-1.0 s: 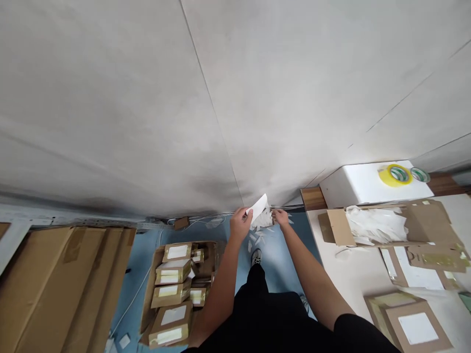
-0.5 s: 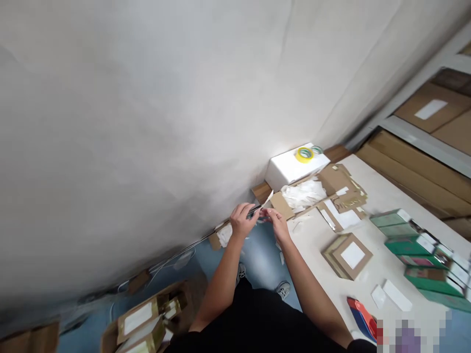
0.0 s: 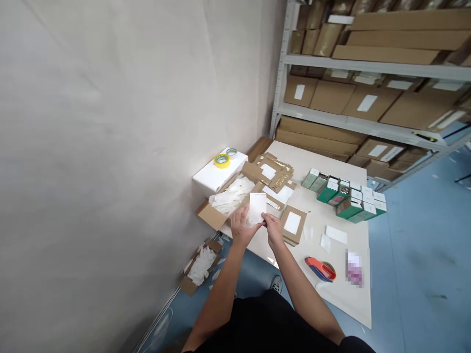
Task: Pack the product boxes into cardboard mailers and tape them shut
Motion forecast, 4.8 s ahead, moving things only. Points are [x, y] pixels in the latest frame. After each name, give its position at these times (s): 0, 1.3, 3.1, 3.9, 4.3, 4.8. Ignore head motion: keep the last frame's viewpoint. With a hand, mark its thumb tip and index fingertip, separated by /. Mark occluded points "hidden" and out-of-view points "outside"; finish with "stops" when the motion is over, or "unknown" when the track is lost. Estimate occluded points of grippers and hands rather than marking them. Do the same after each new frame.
white shipping label: [257, 208] [288, 227] [277, 219] [275, 217] [230, 228] outside
small brown cardboard mailer: [292, 225] [292, 225] [276, 219] [281, 220] [233, 234] outside
left hand: [261, 223]/[247, 206] [285, 222]/[286, 223] [273, 225]/[270, 213] [289, 238]/[275, 219] [247, 277]/[222, 255] outside
right hand: [262, 213]/[260, 218] [294, 229]/[298, 230] [278, 228]/[283, 221] [300, 237]/[297, 222] [260, 264]/[252, 242] outside

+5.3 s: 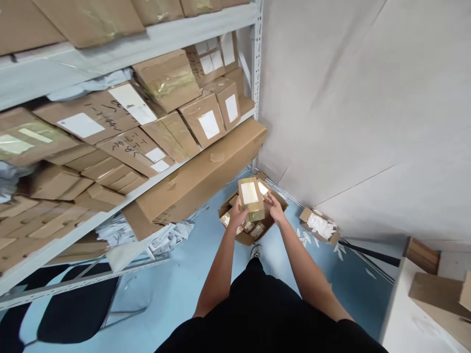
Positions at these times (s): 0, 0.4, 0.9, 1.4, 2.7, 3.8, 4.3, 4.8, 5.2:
white shipping label: [249, 193] [238, 224] [238, 224] hidden hidden hidden hidden hidden hidden
small brown cardboard mailer: [251, 198] [239, 225] [239, 225] hidden hidden hidden hidden hidden hidden
left hand: [249, 206]/[239, 195] [242, 195]/[234, 185] [347, 223]/[344, 209] outside outside outside unknown
right hand: [265, 204]/[265, 192] [268, 199]/[266, 194] [369, 251]/[367, 241] outside outside outside outside outside outside

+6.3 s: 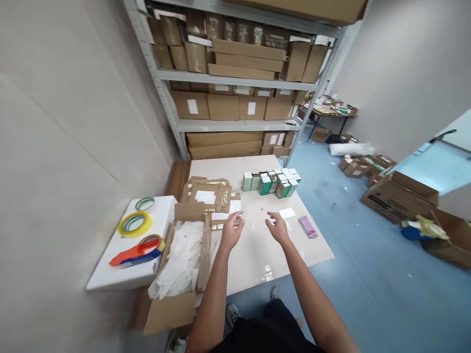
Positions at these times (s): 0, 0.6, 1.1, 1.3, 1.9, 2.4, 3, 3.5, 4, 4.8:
green and white product box: [283, 189] [283, 189] [283, 189] [282, 188] [281, 190] [277, 202] [257, 235] [257, 238] [260, 239] [261, 241]
left hand: [243, 219]/[243, 212] [277, 200]/[277, 195] [290, 191]/[287, 184] [286, 193]/[283, 185] [283, 192]/[282, 185] [276, 202]/[275, 196] [255, 240]/[256, 232] [253, 241]/[251, 234] [258, 242]/[258, 230] [259, 238]/[256, 235]
right hand: [267, 220]/[266, 214] [293, 191]/[292, 186] [299, 187]/[298, 183] [294, 188]/[293, 183] [287, 188]/[284, 186] [284, 201]/[281, 199] [263, 238]/[262, 236] [262, 237]/[258, 232] [262, 241]/[261, 229] [267, 239]/[266, 235]

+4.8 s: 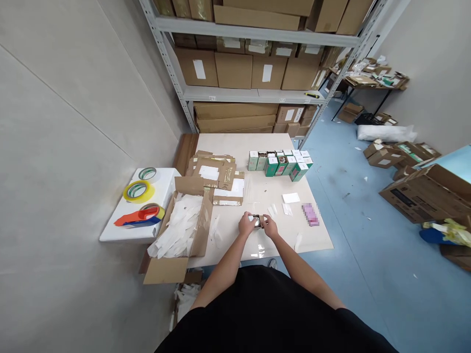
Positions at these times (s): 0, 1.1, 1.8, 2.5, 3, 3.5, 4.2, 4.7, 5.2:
pink tumbler with metal top: hidden [253, 218] [259, 216] [270, 201] [274, 196] [271, 191] [265, 192] [264, 188] [256, 207]
left hand: [254, 219]/[252, 216] [253, 227]/[253, 213] [254, 225]/[252, 213] [274, 193]/[252, 166] [276, 186]/[251, 157] [274, 181]/[249, 153] [268, 181]/[244, 156] [266, 181]/[243, 155] [257, 204]/[255, 186]
right hand: [262, 221]/[262, 216] [253, 225]/[257, 220] [260, 215]/[262, 206] [265, 182]/[268, 174] [268, 208]/[276, 175] [266, 208]/[276, 176] [261, 210]/[276, 178] [257, 209]/[276, 178] [260, 218]/[264, 197]

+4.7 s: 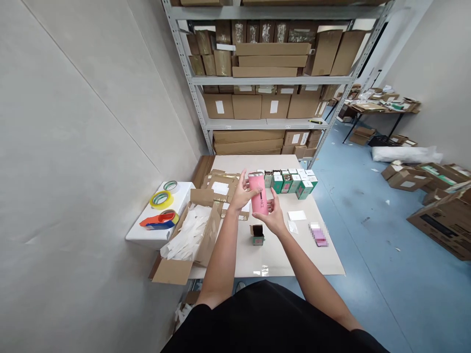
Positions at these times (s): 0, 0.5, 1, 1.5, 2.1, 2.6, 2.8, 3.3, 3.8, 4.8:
pink tumbler with metal top: [258, 194] [253, 213] [254, 221] [257, 233] [258, 233] [256, 232] [256, 232] [256, 232] hidden hidden
left hand: [260, 189]/[245, 169] [256, 212]/[255, 197] [255, 225]/[254, 210] [259, 240]/[259, 227] [261, 243]/[261, 229] [259, 241]/[259, 228] [258, 243]/[260, 229] [252, 227]/[251, 225] [255, 231]/[257, 225] [253, 230]/[256, 222]
right hand: [253, 214]/[272, 189] [260, 228]/[266, 209] [263, 229]/[263, 235] [264, 230]/[265, 236] [265, 233]/[265, 237] unknown

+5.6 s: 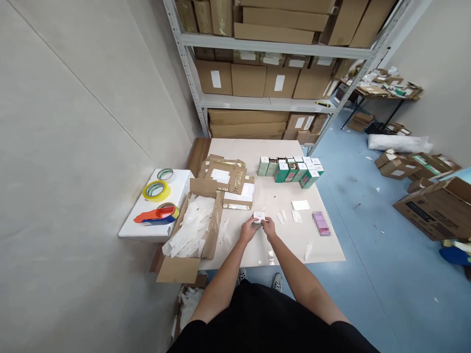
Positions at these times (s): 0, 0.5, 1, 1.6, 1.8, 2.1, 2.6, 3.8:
orange and blue tape dispenser: [157, 215] [157, 215] [157, 215] [158, 220] [161, 215] [191, 203] [276, 215] [334, 247]
green and white product box: [258, 219] [246, 211] [246, 212] [245, 214] [245, 214] [245, 214] [245, 214] hidden
left hand: [257, 226]/[259, 219] [243, 216]/[246, 210] [209, 208]/[210, 201] [112, 264]/[116, 255] [107, 269]/[111, 259] [147, 234]/[146, 226] [235, 200]/[232, 195] [279, 205]/[274, 197]
right hand: [262, 219]/[261, 219] [249, 211]/[250, 208] [230, 213]/[228, 207] [167, 226]/[164, 223] [169, 221]/[168, 218] [197, 212]/[199, 209] [276, 226]/[274, 224] [297, 205]/[296, 195]

